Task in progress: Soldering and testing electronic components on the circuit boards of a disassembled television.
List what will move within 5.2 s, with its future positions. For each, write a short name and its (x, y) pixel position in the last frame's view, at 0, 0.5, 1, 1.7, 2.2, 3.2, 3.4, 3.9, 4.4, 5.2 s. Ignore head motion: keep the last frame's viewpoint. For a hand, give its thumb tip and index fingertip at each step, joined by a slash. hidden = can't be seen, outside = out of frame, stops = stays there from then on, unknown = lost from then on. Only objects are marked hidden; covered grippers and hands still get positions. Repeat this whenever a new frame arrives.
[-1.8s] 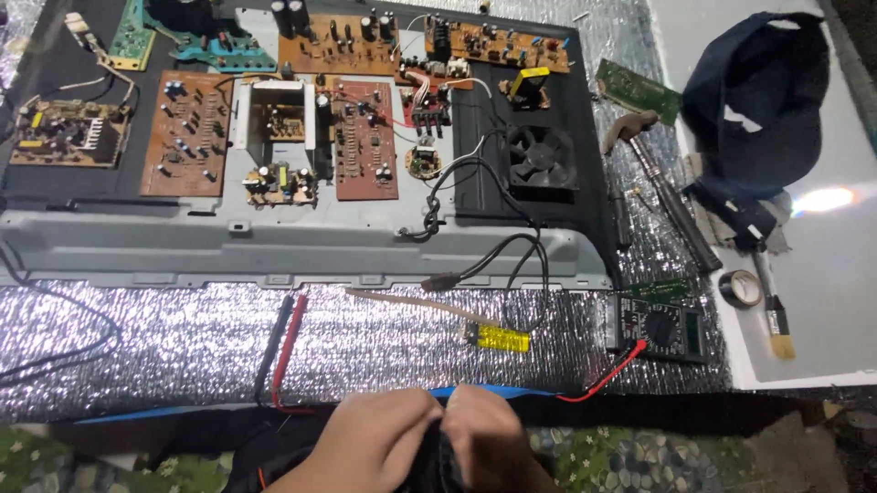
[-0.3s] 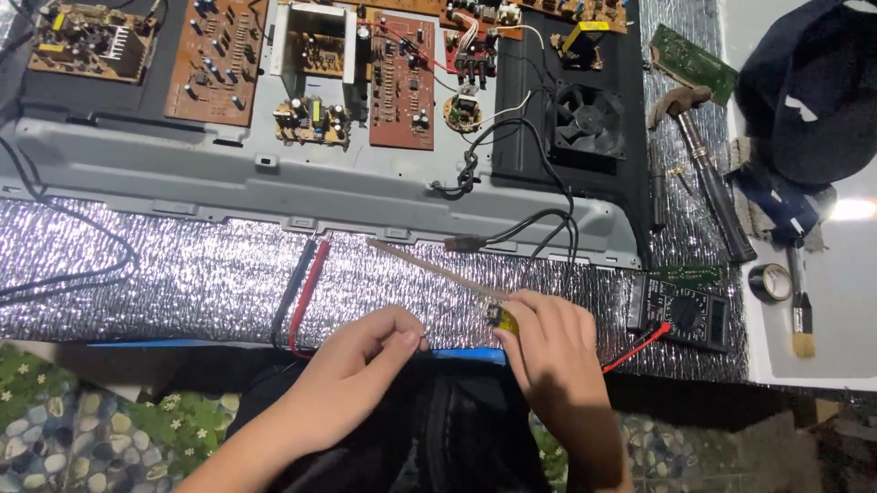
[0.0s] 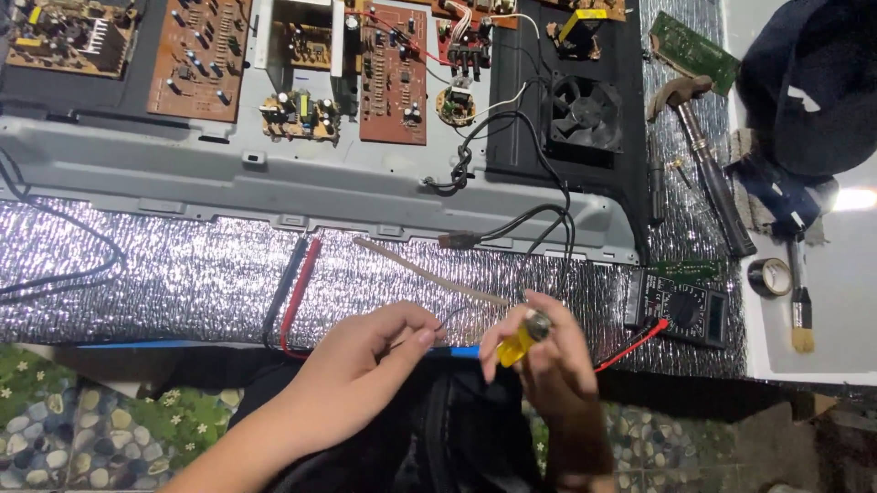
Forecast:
yellow lighter: (519, 341) (478, 331) (479, 327) stops
right hand: (539, 353)/(526, 295) (482, 327)/(456, 332) (482, 324)/(475, 298) (472, 333)/(467, 295) (472, 334)/(465, 301) (468, 336)/(461, 304) (467, 336)/(462, 304) (467, 332)/(462, 303) (470, 333)/(465, 300) (482, 326)/(473, 294)

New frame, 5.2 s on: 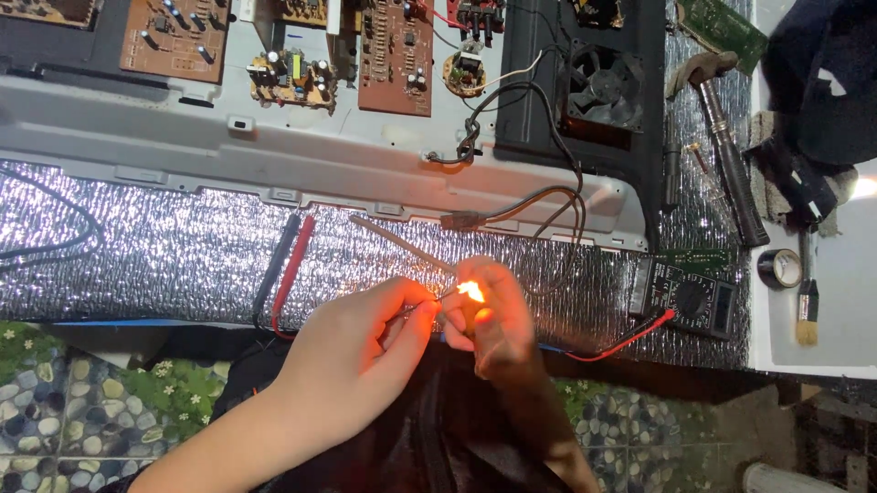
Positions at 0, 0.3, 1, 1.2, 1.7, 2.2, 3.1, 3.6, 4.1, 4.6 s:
yellow lighter: (474, 308) (491, 294) (604, 293) (617, 294) (617, 296) (618, 289) (622, 280) (620, 288) (608, 287) (608, 287)
short thin black wire: (440, 297) (434, 296) (390, 296) (385, 292) (388, 293) (405, 325) hidden hidden (345, 284) hidden
left hand: (418, 328)/(428, 324) (417, 325)/(420, 325) (345, 300)/(358, 320) (347, 302)/(356, 319) (347, 314)/(358, 321) (357, 340)/(365, 353) (370, 322)/(376, 329) (366, 316)/(370, 324) (315, 312)/(315, 315) (145, 318)/(141, 321)
right hand: (484, 310)/(475, 274) (466, 316)/(477, 277) (571, 299)/(587, 272) (587, 299)/(605, 275) (587, 304)/(604, 280) (587, 297)/(603, 274) (610, 286)/(647, 274) (610, 284)/(628, 281) (454, 271)/(454, 252) (333, 282)/(309, 248)

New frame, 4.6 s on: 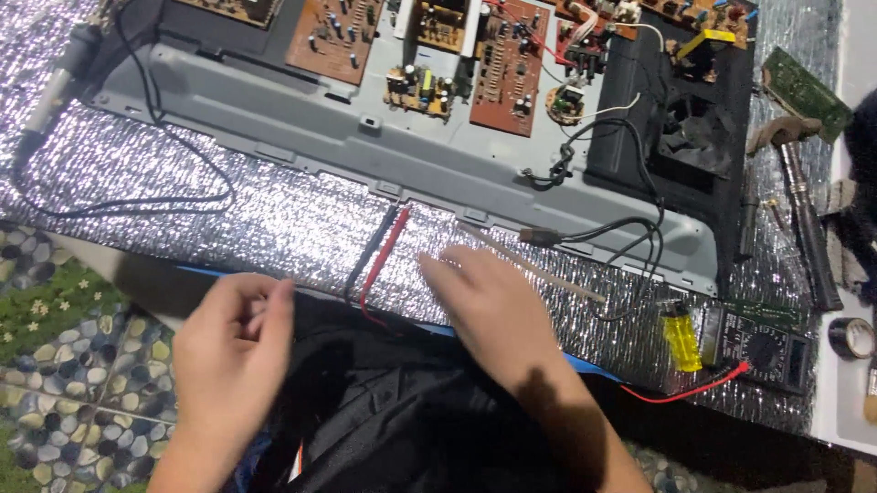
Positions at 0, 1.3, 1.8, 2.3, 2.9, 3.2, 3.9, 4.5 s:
red multimeter probe: (388, 246) (467, 291) (462, 328) (445, 317) (461, 321) (485, 321) (512, 305) (511, 301)
left hand: (284, 295)/(279, 297) (293, 317)/(290, 317) (399, 326)/(393, 321) (398, 334)/(393, 329) (394, 333)/(388, 330) (393, 332)/(387, 327) (384, 312)/(384, 307) (390, 309)/(392, 306)
right hand: (437, 291)/(424, 257) (468, 316)/(467, 295) (460, 338)/(462, 318) (442, 339)/(438, 327) (460, 336)/(460, 324) (484, 336)/(491, 326) (509, 313)/(519, 300) (505, 312)/(520, 293)

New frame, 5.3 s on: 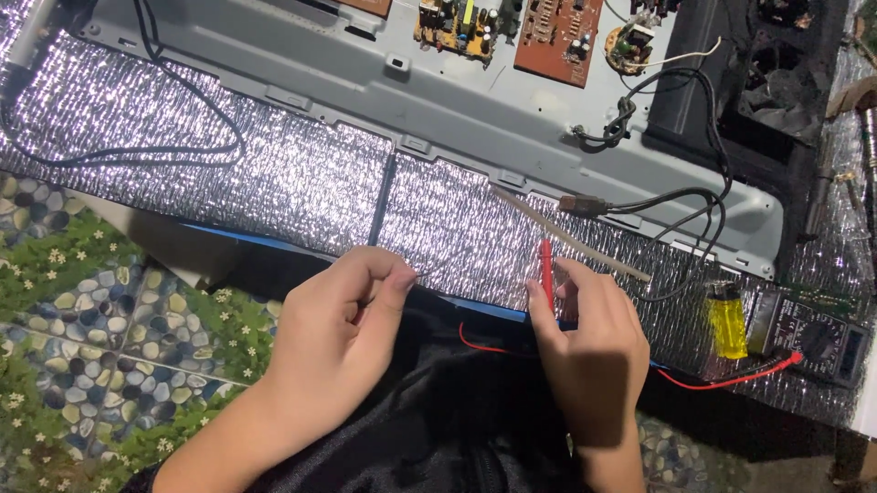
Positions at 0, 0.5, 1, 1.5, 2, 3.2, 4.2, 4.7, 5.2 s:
short thin black wire: (433, 268) (433, 269) (438, 273) (436, 269) (432, 277) (432, 281) (431, 284) (438, 281) (473, 299)
red multimeter probe: (547, 274) (544, 275) (535, 274) (481, 281) (514, 260) (528, 284) (527, 285) (691, 426) (735, 430)
left hand: (403, 284)/(411, 285) (404, 283)/(412, 287) (409, 287)/(418, 294) (400, 285)/(409, 295) (398, 291)/(407, 300) (397, 295)/(407, 307) (396, 293)/(405, 307) (402, 291)/(411, 302) (442, 308)/(444, 320)
right hand: (537, 288)/(562, 267) (544, 292)/(554, 273) (510, 292)/(505, 282) (486, 314)/(459, 282) (466, 283)/(448, 258) (474, 290)/(467, 251) (470, 286)/(466, 273) (649, 408)/(640, 406) (713, 418)/(717, 417)

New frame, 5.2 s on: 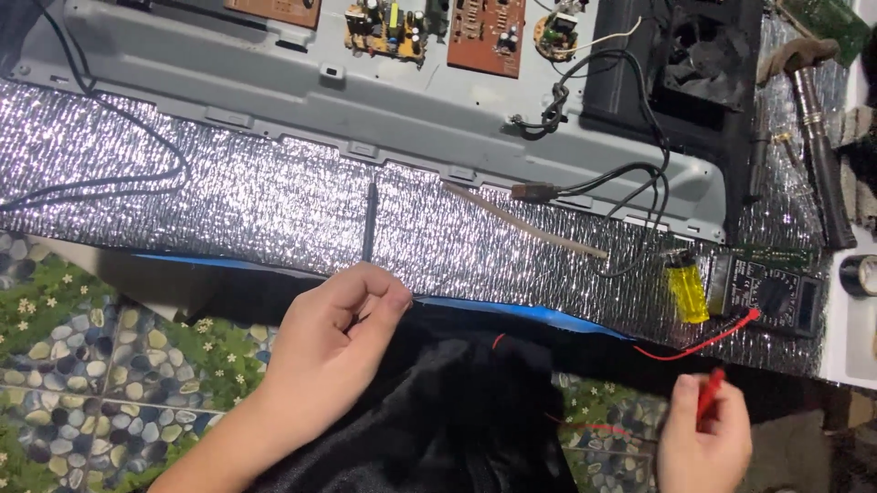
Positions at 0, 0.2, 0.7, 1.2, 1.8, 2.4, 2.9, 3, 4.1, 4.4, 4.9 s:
red multimeter probe: (708, 396) (628, 334) (464, 252) (471, 253) stops
left hand: (401, 301)/(405, 313) (404, 303)/(408, 311) (394, 292)/(397, 289) (412, 296)/(409, 283) (412, 298)/(410, 288) (414, 301)/(411, 291) (412, 306)/(410, 296) (413, 306)/(411, 294) (412, 310)/(407, 302) stops
right hand: (687, 386)/(692, 385) (623, 352)/(619, 325) (463, 257)/(482, 242) (467, 290)/(451, 279) (476, 294)/(463, 282) (475, 299)/(466, 285) (474, 302)/(465, 288) (475, 301)/(468, 287) (471, 299)/(477, 289) (459, 301)/(454, 286) (456, 305)/(459, 293)

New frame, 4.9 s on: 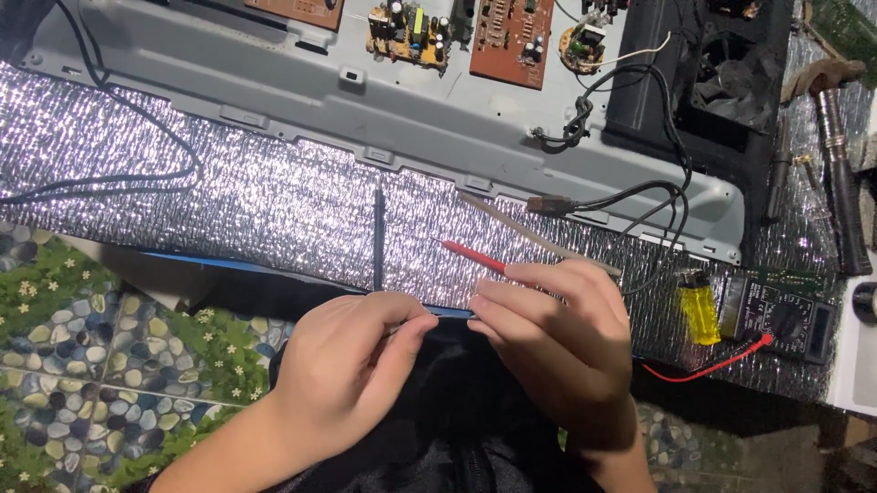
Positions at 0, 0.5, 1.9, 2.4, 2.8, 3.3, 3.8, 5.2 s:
yellow lighter: (699, 307) (699, 307) (699, 307) (699, 307) (699, 307) (699, 307) (704, 318) (526, 321)
short thin black wire: (452, 316) (452, 317) (452, 322) (449, 323) (412, 305) (444, 303) (474, 300) (496, 296)
left hand: (426, 327)/(424, 323) (423, 327)/(420, 323) (419, 334)/(422, 328) (414, 334)/(417, 331) (379, 310)/(392, 299) (380, 298)/(387, 291) (448, 318)/(455, 317) (464, 316)/(470, 325)
right hand: (469, 322)/(474, 311) (474, 324)/(478, 318) (473, 336)/(476, 328) (474, 329)/(483, 326) (609, 288)/(603, 258) (518, 290)/(528, 268) (687, 322)/(729, 300) (526, 328)/(495, 303)

